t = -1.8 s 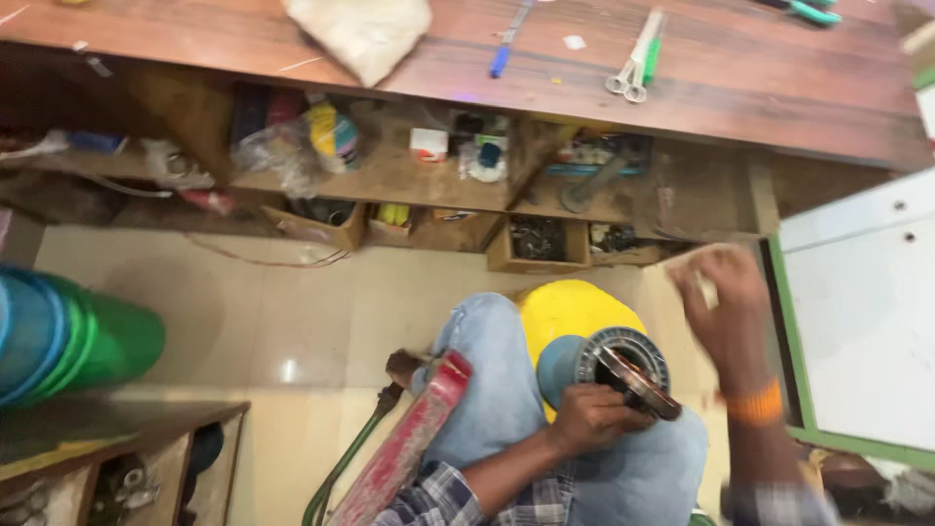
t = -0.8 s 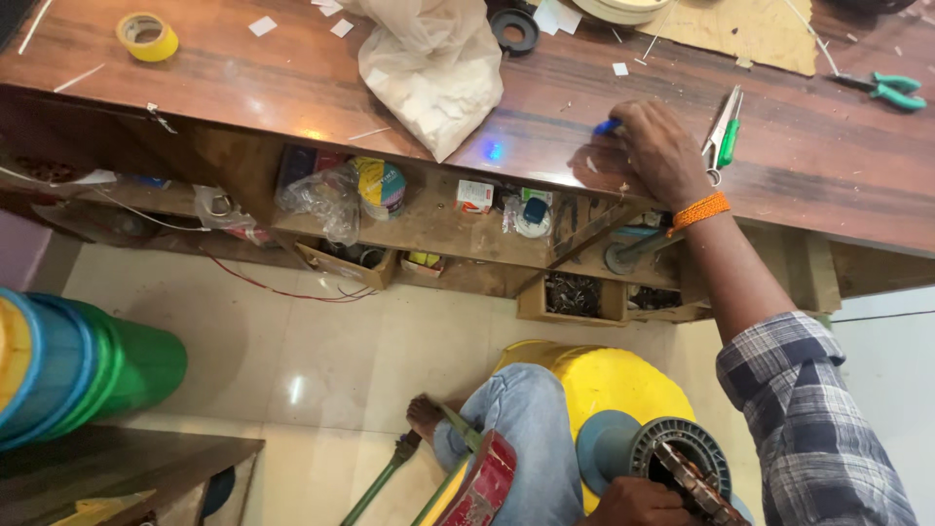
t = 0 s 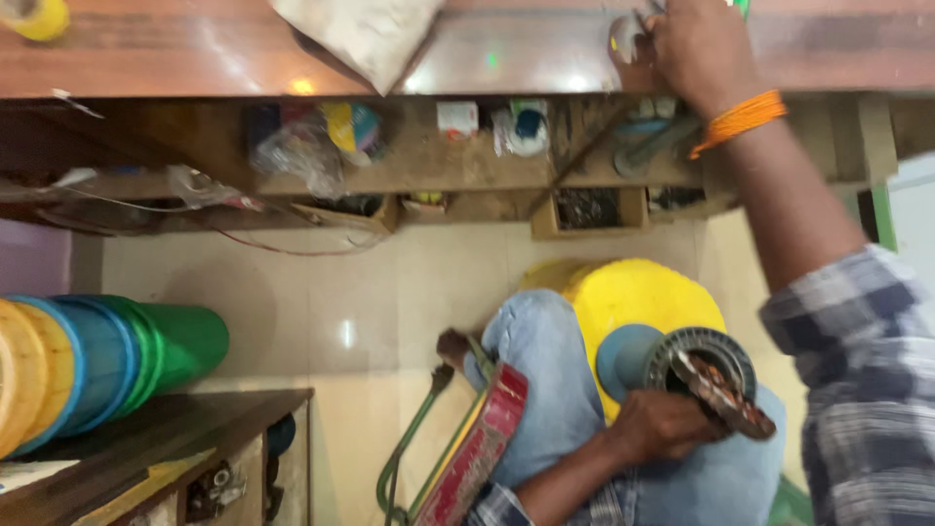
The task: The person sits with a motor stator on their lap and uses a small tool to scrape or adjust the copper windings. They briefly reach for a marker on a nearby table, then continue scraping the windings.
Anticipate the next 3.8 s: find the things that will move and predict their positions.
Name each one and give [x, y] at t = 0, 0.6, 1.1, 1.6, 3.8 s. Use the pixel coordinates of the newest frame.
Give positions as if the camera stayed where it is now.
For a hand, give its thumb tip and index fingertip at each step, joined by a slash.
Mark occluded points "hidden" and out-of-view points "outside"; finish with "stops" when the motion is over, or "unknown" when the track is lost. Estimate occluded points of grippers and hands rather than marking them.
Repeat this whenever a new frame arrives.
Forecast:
marker with blue cap: [678, 105] outside [808, 513] outside outside
left hand: [716, 432]/[734, 432] [700, 442]/[716, 439] [689, 431]/[697, 426] [687, 430]/[694, 427] [713, 427]/[718, 420]

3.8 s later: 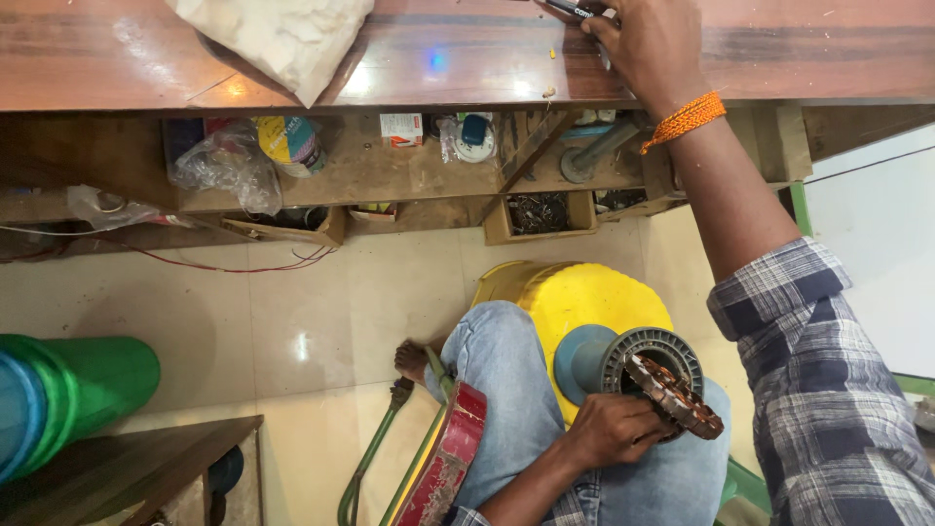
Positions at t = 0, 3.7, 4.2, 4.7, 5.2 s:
motor stator with copper windings: [672, 394] [671, 410] [651, 395] stops
left hand: [672, 433]/[676, 426] [656, 465]/[661, 456] [619, 450]/[630, 448] [615, 445]/[637, 443] [631, 427]/[648, 425]
right hand: [581, 18]/[590, 2] [783, 390]/[764, 377] [639, 435]/[630, 420] [656, 437]/[646, 431] [661, 477]/[661, 470]

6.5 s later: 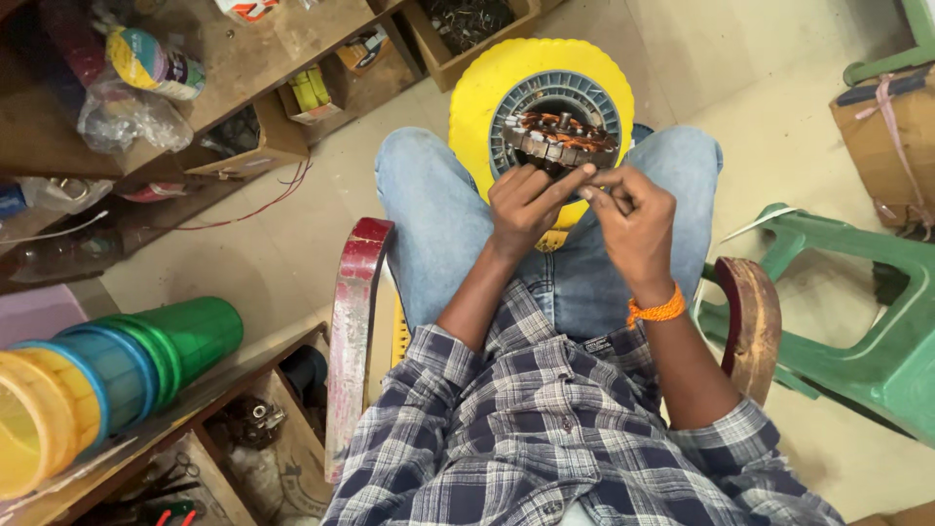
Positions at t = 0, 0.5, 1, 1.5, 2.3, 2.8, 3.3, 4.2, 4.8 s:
left hand: [568, 184]/[586, 162] [568, 170]/[559, 171] [566, 169]/[559, 179] [566, 170]/[559, 178] [575, 182]/[567, 174] [570, 167]/[566, 171] [568, 169]/[562, 172] stops
right hand: [585, 188]/[593, 185] [592, 154]/[597, 146] [584, 114]/[581, 111] [607, 172]/[614, 166] [599, 182]/[612, 177] [586, 108]/[590, 105] [602, 172]/[611, 168] [616, 158]/[624, 150] [584, 193]/[589, 191]

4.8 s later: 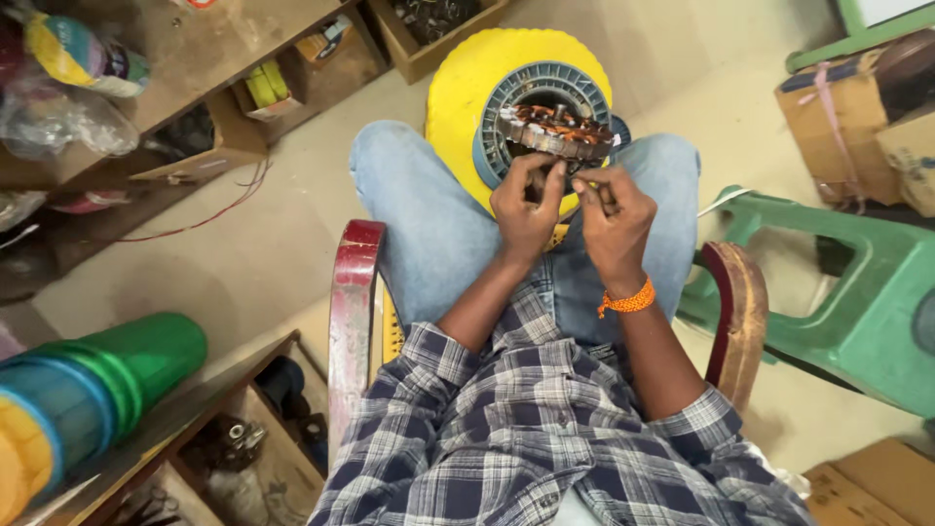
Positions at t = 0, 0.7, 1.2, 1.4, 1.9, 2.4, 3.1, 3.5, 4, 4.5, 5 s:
left hand: [558, 168]/[550, 164] [534, 169]/[530, 168] [546, 156]/[542, 162] [543, 162]/[538, 166] [572, 179]/[565, 172] [545, 156]/[544, 151] [570, 176]/[578, 152] [573, 171]/[558, 139] [574, 168]/[579, 130] [550, 176]/[584, 162] [557, 179]/[549, 175]
right hand: [579, 184]/[584, 182] [588, 200]/[593, 194] [597, 122]/[600, 112] [591, 164]/[599, 155] [595, 202]/[599, 194] [576, 100]/[580, 94] [587, 198]/[590, 188] [601, 113]/[603, 116] [599, 169]/[600, 161] [580, 192]/[578, 186] [611, 190]/[617, 183]

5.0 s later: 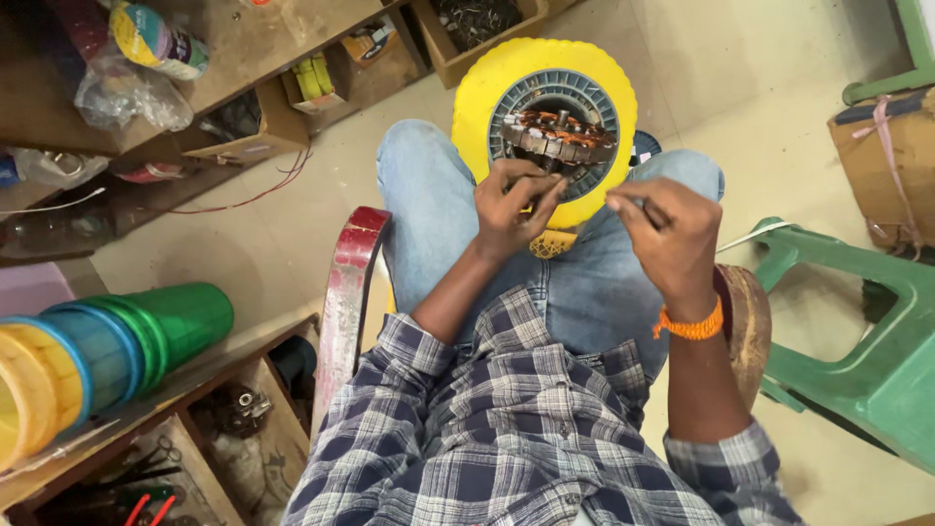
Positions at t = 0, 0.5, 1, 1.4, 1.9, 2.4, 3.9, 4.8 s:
left hand: [563, 184]/[554, 179] [561, 164]/[551, 169] [568, 169]/[559, 170] [566, 166]/[556, 167] [569, 177]/[586, 150] [558, 182]/[591, 160] [560, 169]/[555, 165] [561, 157]/[558, 162]
right hand: [614, 198]/[620, 192] [589, 111]/[591, 105] [592, 179]/[597, 173] [602, 113]/[605, 110] [612, 169]/[621, 161] [583, 185]/[595, 179] [590, 181]/[596, 174] [589, 104]/[591, 102]

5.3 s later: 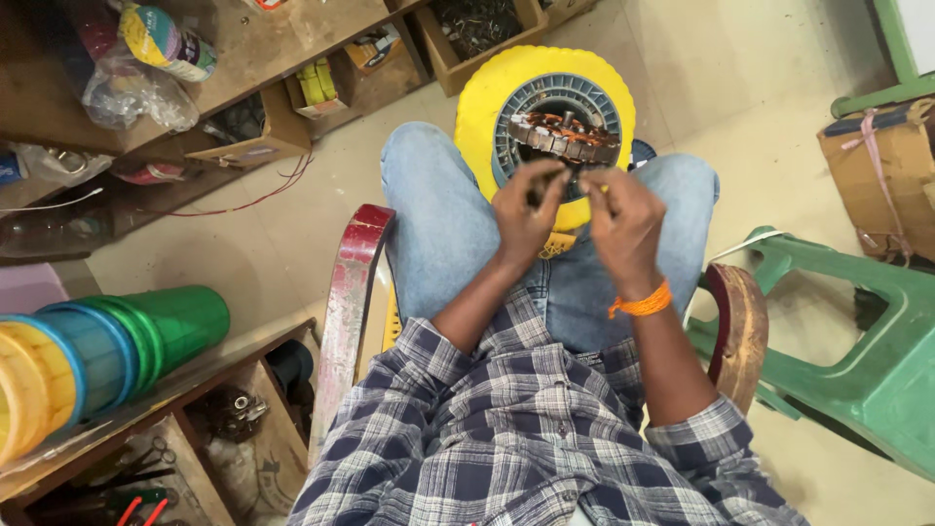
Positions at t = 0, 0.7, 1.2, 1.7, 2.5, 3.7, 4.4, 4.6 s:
left hand: [565, 172]/[560, 162] [561, 165]/[557, 167] [563, 166]/[557, 170] [579, 182]/[574, 171] [563, 160]/[559, 164] [563, 163]/[560, 169] [569, 168]/[565, 168] [578, 194]/[584, 179]
right hand: [591, 181]/[590, 176] [583, 124]/[588, 117] [603, 173]/[610, 171] [601, 198]/[605, 191] [615, 149]/[620, 148] [586, 111]/[591, 107] [598, 180]/[596, 173] [592, 201]/[591, 193]

